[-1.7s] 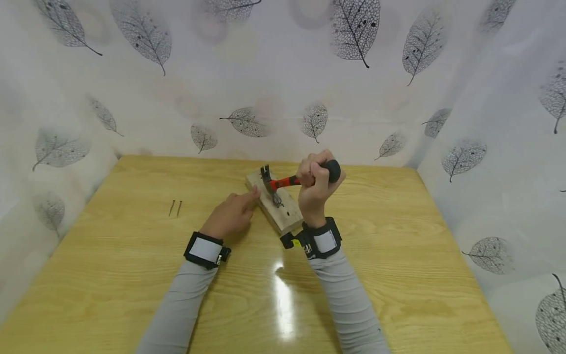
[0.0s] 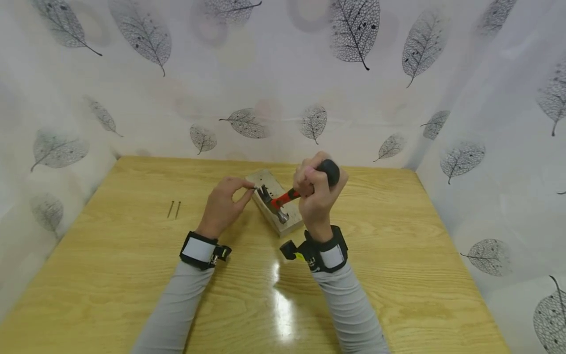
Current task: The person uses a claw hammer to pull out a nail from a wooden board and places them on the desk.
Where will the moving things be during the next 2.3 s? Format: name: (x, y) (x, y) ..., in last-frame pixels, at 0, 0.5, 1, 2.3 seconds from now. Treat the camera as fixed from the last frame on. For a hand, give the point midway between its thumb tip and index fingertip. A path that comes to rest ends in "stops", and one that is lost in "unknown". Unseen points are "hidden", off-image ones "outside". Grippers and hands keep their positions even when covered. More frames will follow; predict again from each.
red and black claw hammer: (297, 192) (310, 188) (317, 187) (355, 188)
small metal nail: (257, 188) (193, 191) (185, 201) hidden
left hand: (253, 189) (195, 193) (184, 204) (199, 188)
right hand: (309, 173) (323, 165) (331, 162) (370, 150)

